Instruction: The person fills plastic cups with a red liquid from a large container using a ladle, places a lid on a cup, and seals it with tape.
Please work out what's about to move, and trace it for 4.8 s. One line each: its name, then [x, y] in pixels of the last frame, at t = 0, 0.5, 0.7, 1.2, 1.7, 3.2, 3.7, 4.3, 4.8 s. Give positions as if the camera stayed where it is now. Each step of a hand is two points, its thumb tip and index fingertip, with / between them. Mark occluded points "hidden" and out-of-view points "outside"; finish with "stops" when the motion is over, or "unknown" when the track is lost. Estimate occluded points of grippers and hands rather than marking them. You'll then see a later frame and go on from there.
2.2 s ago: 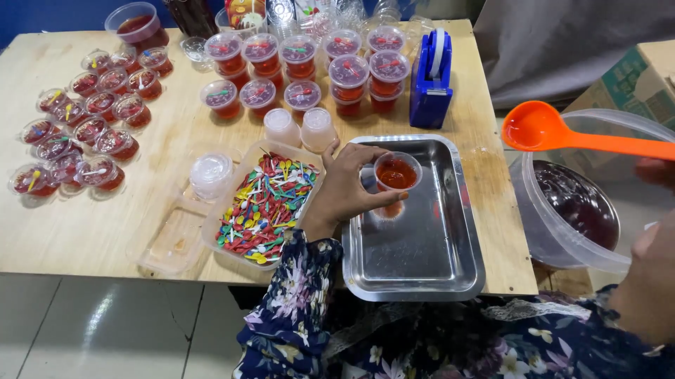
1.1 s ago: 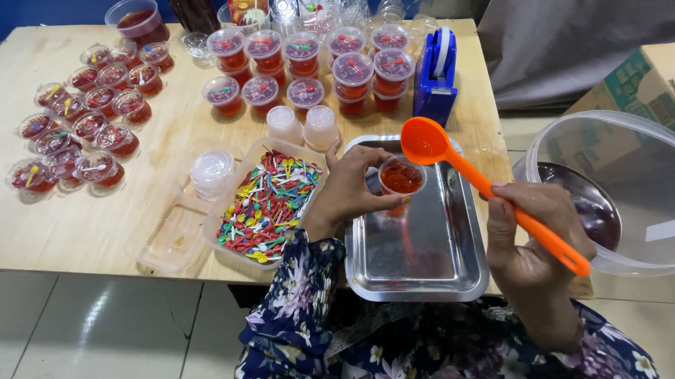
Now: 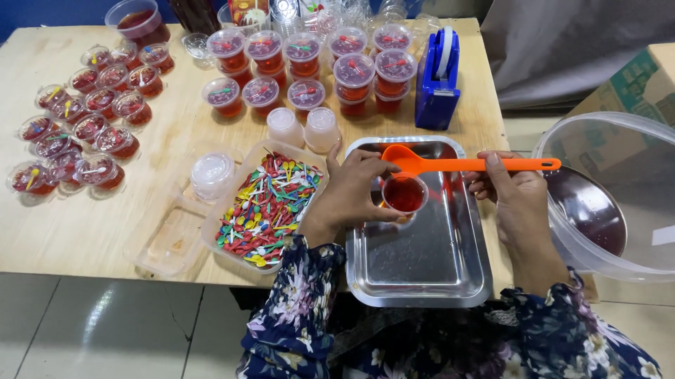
clear round plastic lid: hidden hidden hidden hidden hidden [197, 167] [196, 168] [234, 133] [391, 163]
left hand: [406, 221]/[399, 177] [412, 205]/[404, 162] [408, 188]/[402, 159] [383, 173]/[385, 151] [183, 186]/[218, 164] [149, 160]/[176, 147] [144, 168]/[171, 153] [138, 149]/[178, 116] [364, 158]/[377, 136]
right hand: [490, 154]/[477, 157] [488, 165]/[485, 166] [506, 178]/[507, 174] [519, 187]/[592, 158] [310, 184]/[300, 140] [216, 165]/[214, 154] [213, 156]/[207, 143] [245, 129]/[238, 107] [405, 156]/[404, 131]

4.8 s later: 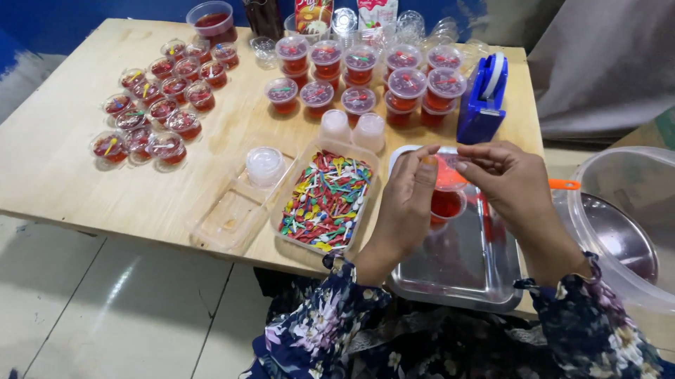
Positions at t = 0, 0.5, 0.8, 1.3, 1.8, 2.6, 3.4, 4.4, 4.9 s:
clear round plastic lid: [447, 171] [450, 196] [449, 198] [444, 198] [444, 199] [446, 199] [444, 197] stops
left hand: [432, 160]/[439, 144] [451, 182]/[451, 173] [444, 190]/[439, 173] [440, 206]/[432, 172] [437, 207]/[430, 170] [448, 198]/[432, 163] [437, 196]/[428, 157] [437, 196]/[423, 155] [456, 204]/[429, 154]
right hand: [458, 167]/[460, 144] [456, 193]/[461, 175] [457, 192]/[463, 175] [456, 195]/[459, 185] [458, 200]/[458, 192] [459, 187]/[462, 184] [452, 201]/[459, 198] [456, 194]/[460, 190] [458, 186]/[461, 184]

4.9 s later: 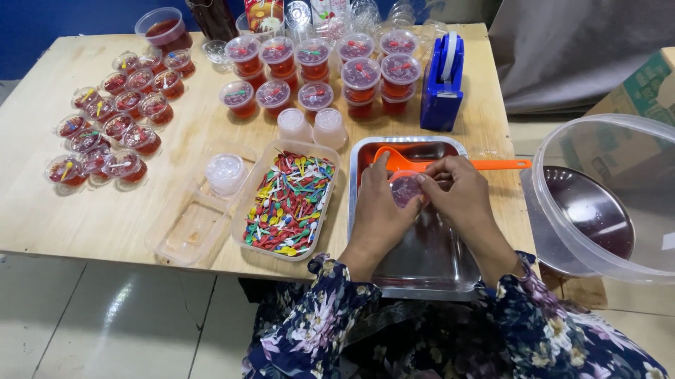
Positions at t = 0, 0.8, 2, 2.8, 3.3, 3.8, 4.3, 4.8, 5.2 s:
left hand: [419, 199]/[387, 150] [397, 191]/[384, 152] [414, 195]/[386, 149] [399, 189]/[382, 152] [406, 193]/[382, 149] [411, 194]/[384, 148] [405, 191]/[381, 148] [402, 191]/[381, 148] [412, 195]/[384, 149]

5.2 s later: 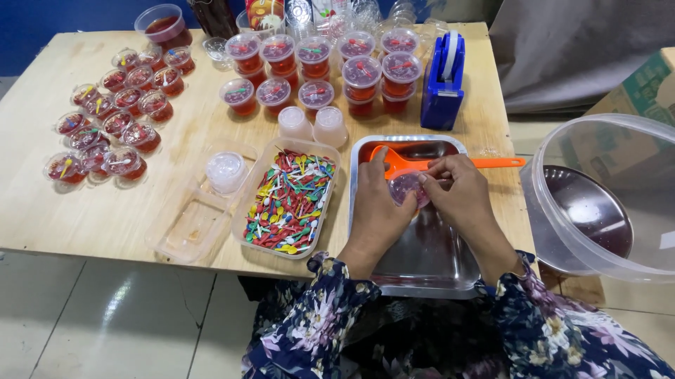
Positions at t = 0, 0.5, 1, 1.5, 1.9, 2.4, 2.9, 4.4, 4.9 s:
left hand: [412, 195]/[384, 148] [411, 194]/[384, 149] [409, 194]/[385, 147] [408, 192]/[384, 147] [399, 188]/[382, 148] [412, 191]/[383, 146] [408, 193]/[385, 148] [406, 184]/[385, 148] [306, 179]/[298, 151]
right hand: [423, 178]/[427, 176] [422, 179]/[427, 176] [423, 180]/[428, 177] [425, 177]/[428, 175] [422, 185]/[427, 180] [422, 179]/[427, 176] [421, 185]/[427, 180] [425, 184]/[431, 182] [427, 161]/[433, 164]

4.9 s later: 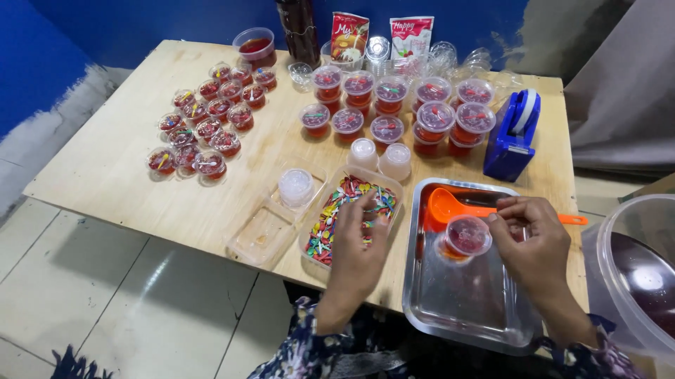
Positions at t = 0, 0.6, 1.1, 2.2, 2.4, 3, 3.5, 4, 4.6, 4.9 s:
clear round plastic lid: [295, 184] [295, 184] [286, 186] [469, 214] [463, 219] [348, 190] [292, 190] stops
left hand: [383, 217]/[376, 190] [264, 180]/[264, 169] [263, 174]/[264, 166] [465, 233]/[461, 202] [461, 229]/[450, 202] [341, 203]/[330, 181] [286, 192]/[278, 180] [323, 197]/[322, 181] [334, 215]/[335, 192] [350, 212]/[350, 191]
right hand: [492, 216]/[497, 220] [310, 174]/[310, 172] [303, 179]/[301, 176] [485, 218]/[494, 205] [480, 224]/[489, 212] [363, 188]/[362, 180] [310, 183]/[305, 179] [346, 195]/[345, 191] [348, 205]/[346, 199] [365, 194]/[360, 189]

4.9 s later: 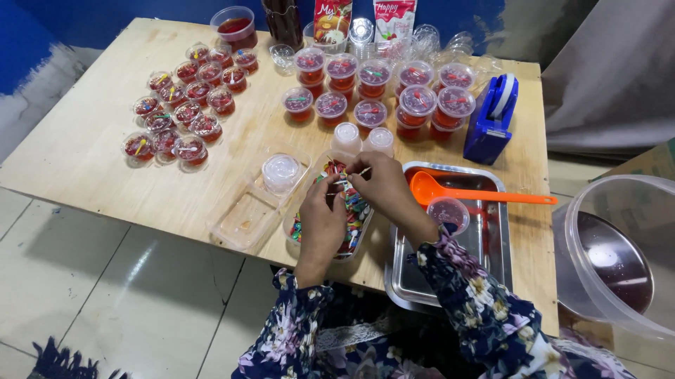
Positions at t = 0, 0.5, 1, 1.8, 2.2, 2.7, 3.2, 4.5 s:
tiny green plastic spoon: [346, 177] [392, 194] [450, 207] [450, 216] [445, 212] [445, 212] [445, 212] hidden
left hand: [339, 195]/[339, 173] [385, 199]/[394, 201] [448, 210]/[452, 219] [439, 226]/[446, 214] [439, 215]/[444, 206] [497, 113]/[498, 115] [493, 118]/[484, 126] [491, 123]/[488, 133]
right hand: [353, 176]/[349, 171] [393, 208]/[389, 202] [454, 220]/[454, 212] [459, 214]/[456, 206] [469, 209]/[465, 201] [539, 114]/[536, 109] [497, 121]/[499, 125] [489, 123]/[491, 126]

